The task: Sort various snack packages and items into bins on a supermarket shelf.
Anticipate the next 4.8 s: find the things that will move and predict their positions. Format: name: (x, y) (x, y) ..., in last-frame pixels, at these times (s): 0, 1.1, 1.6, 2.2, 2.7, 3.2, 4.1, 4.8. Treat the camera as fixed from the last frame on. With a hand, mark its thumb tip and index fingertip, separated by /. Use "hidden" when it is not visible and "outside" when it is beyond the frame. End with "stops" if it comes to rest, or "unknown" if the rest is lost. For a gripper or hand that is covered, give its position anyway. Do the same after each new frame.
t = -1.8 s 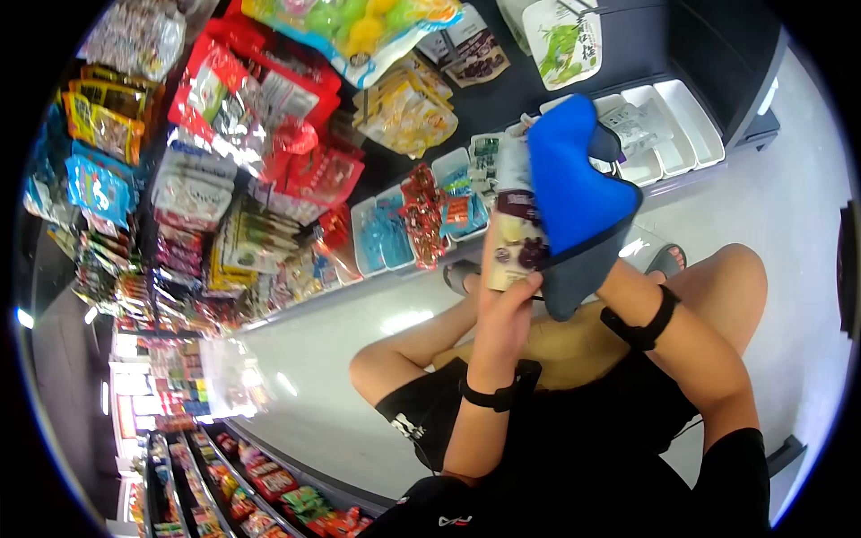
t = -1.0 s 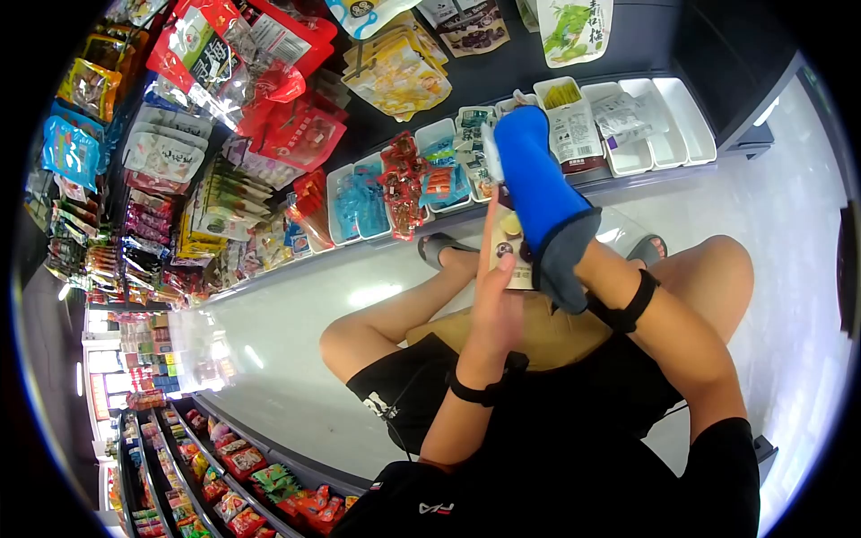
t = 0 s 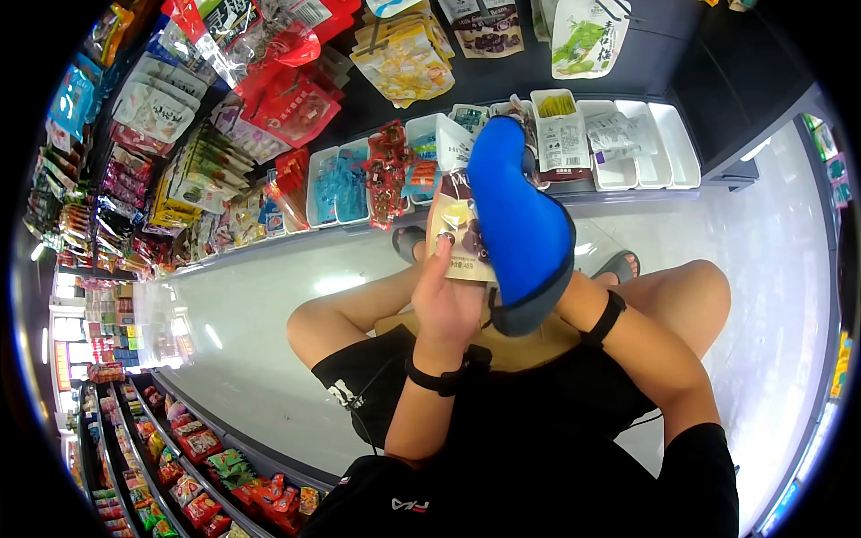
white and brown Milk Cocoa Beans pouch: (457, 204) (469, 251) (492, 241) (484, 190) (481, 209) (461, 175) hidden (493, 230)
blue and gray cleaning cloth: (521, 226) (523, 210) (561, 223) (582, 216) (536, 259) (501, 257) (504, 249) (512, 235)
left hand: (451, 238)/(453, 194) (493, 281)/(471, 198) (483, 309)/(485, 212) (413, 240)/(398, 198) (464, 230)/(487, 198) (452, 229)/(493, 211) (472, 239)/(498, 226) (489, 240)/(485, 208)
right hand: (485, 229)/(479, 191) (487, 217)/(486, 166) (513, 231)/(516, 186) (539, 223)/(526, 164) (499, 270)/(485, 229) (460, 278)/(456, 230) (476, 250)/(467, 224) (481, 239)/(474, 200)

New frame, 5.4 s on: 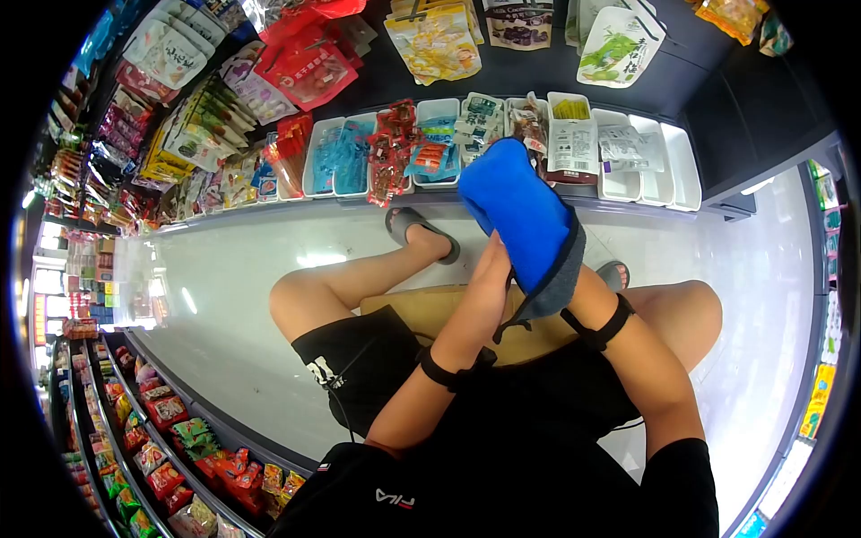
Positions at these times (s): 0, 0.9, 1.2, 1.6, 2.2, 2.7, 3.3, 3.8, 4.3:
white and brown Milk Cocoa Beans pouch: (493, 211) (466, 202) (457, 197) (425, 189) (469, 190) (467, 193) (393, 196) (451, 195) (402, 194)
blue and gray cleaning cloth: (525, 226) (556, 223) (522, 219) (545, 225) (535, 229) (541, 226) (538, 227) (531, 239) (528, 238)
left hand: (503, 229)/(525, 215) (416, 212)/(446, 175) (432, 213)/(458, 177) (375, 214)/(394, 170) (444, 218)/(459, 171) (435, 216)/(463, 169) (307, 216)/(354, 146) (415, 209)/(446, 169) (323, 221)/(346, 172)
right hand: (488, 219)/(483, 191) (508, 192)/(506, 170) (481, 210)/(480, 177) (498, 224)/(515, 197) (473, 216)/(475, 163) (488, 221)/(495, 176) (480, 207)/(516, 181) (481, 234)/(499, 202) (488, 218)/(501, 199)

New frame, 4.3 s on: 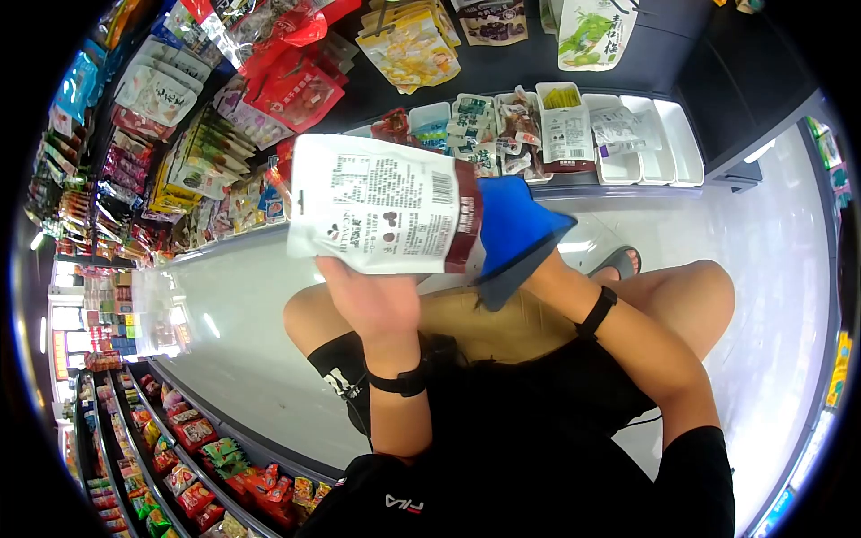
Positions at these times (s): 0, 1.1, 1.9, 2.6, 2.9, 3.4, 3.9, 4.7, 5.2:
white and brown Milk Cocoa Beans pouch: (386, 204) (372, 209) (456, 185) (481, 209) (486, 211) (487, 213) (479, 225) (467, 203) (472, 193)
blue and gray cleaning cloth: (519, 233) (508, 230) (551, 214) (537, 224) (539, 222) (540, 219) (529, 224) (509, 240) (536, 220)
left hand: (313, 239)/(331, 190) (309, 242)/(324, 193) (414, 211)/(365, 187) (482, 230)/(471, 182) (493, 229)/(480, 180) (492, 222)/(481, 181) (481, 228)/(477, 195) (465, 226)/(453, 193) (499, 247)/(481, 182)
right hand: (478, 218)/(488, 197) (479, 220)/(469, 206) (506, 200)/(498, 164) (497, 227)/(493, 202) (502, 218)/(502, 194) (503, 215)/(501, 192) (493, 217)/(489, 188) (477, 238)/(481, 223) (493, 215)/(482, 187)

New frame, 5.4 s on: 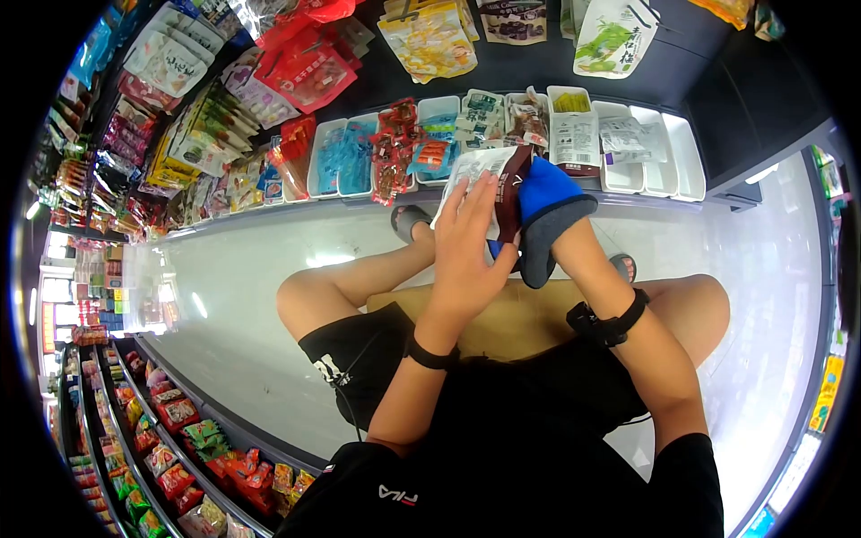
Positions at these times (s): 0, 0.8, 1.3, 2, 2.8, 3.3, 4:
white and brown Milk Cocoa Beans pouch: (482, 186) (484, 213) (506, 230) (494, 233) (498, 249) hidden hidden
blue and gray cleaning cloth: (550, 215) (539, 208) (543, 238) (544, 232) (539, 252) (538, 247) (531, 241)
left hand: (503, 238)/(494, 176) (492, 229)/(476, 184) (503, 241)/(503, 203) (505, 235)/(496, 188) (505, 246)/(501, 199) (506, 245)/(507, 206) (499, 250)/(508, 217)
right hand: (506, 194)/(504, 174) (520, 203)/(508, 191) (527, 243)/(525, 225) (512, 239)/(513, 219) (515, 257)/(509, 241) (518, 249)/(516, 235) (513, 254)/(513, 240)

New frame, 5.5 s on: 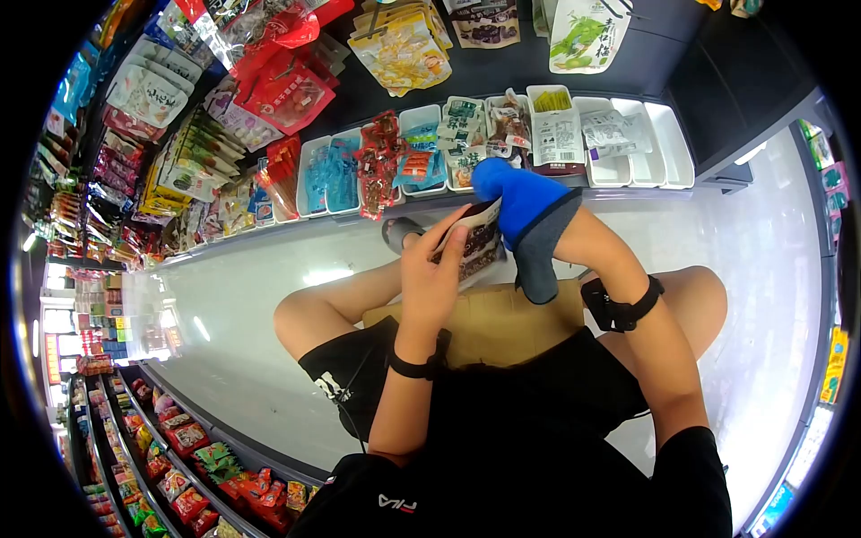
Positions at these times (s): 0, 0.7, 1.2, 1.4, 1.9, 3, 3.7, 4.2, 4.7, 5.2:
white and brown Milk Cocoa Beans pouch: (479, 245) (475, 253) (475, 242) (503, 202) (570, 115) stops
blue and gray cleaning cloth: (530, 219) (534, 217) (534, 217) (546, 201) (558, 174) (542, 200) (617, 173) (623, 168) (642, 145) (591, 139)
left hand: (465, 229)/(463, 208) (429, 213)/(454, 215) (416, 211)/(419, 196) (402, 215)/(399, 197) (421, 220)/(429, 209) (526, 186)/(532, 161) (649, 221)/(664, 202) (625, 140)/(626, 153) (487, 53)/(487, 56) (489, 57)/(491, 62)
right hand: (503, 211)/(497, 198) (523, 201)/(508, 193) (522, 204)/(511, 197) (539, 176)/(534, 171) (581, 168)/(573, 155) (517, 205)/(514, 194) (561, 184)/(559, 168) (588, 141)/(595, 138) (620, 117)/(622, 107) (562, 108)/(564, 103)

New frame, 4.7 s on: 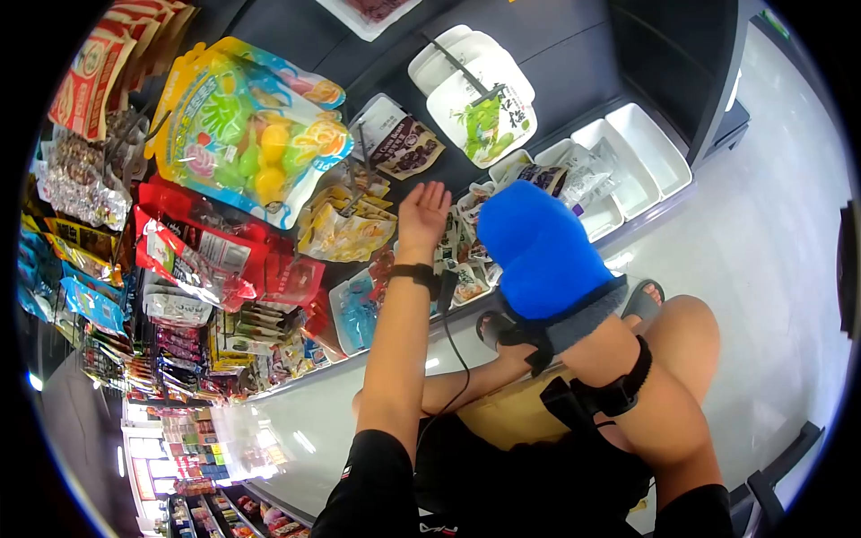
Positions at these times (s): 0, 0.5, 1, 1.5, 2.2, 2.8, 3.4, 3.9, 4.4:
white and brown Milk Cocoa Beans pouch: (397, 137) (403, 155) (390, 218) (437, 291) (444, 355) (425, 362) (415, 384) (453, 372) (450, 405)
blue and gray cleaning cloth: (549, 266) (509, 269) (510, 286) (549, 320) (501, 354) (485, 356) (461, 372) (497, 329) (481, 376)
left hand: (418, 182)/(423, 179) (413, 195)/(419, 198) (404, 273)/(406, 269) (420, 350)/(425, 331) (421, 369)/(429, 338) (416, 378)/(427, 330) (408, 383)/(450, 347) (433, 393)/(448, 345) (409, 407)/(426, 345)
right hand: (513, 248)/(509, 236) (467, 253)/(469, 244) (465, 279)/(471, 275) (509, 310)/(513, 299) (450, 349)/(446, 326) (444, 346)/(429, 307) (440, 376)/(420, 351) (440, 302)/(424, 281) (462, 386)/(435, 349)

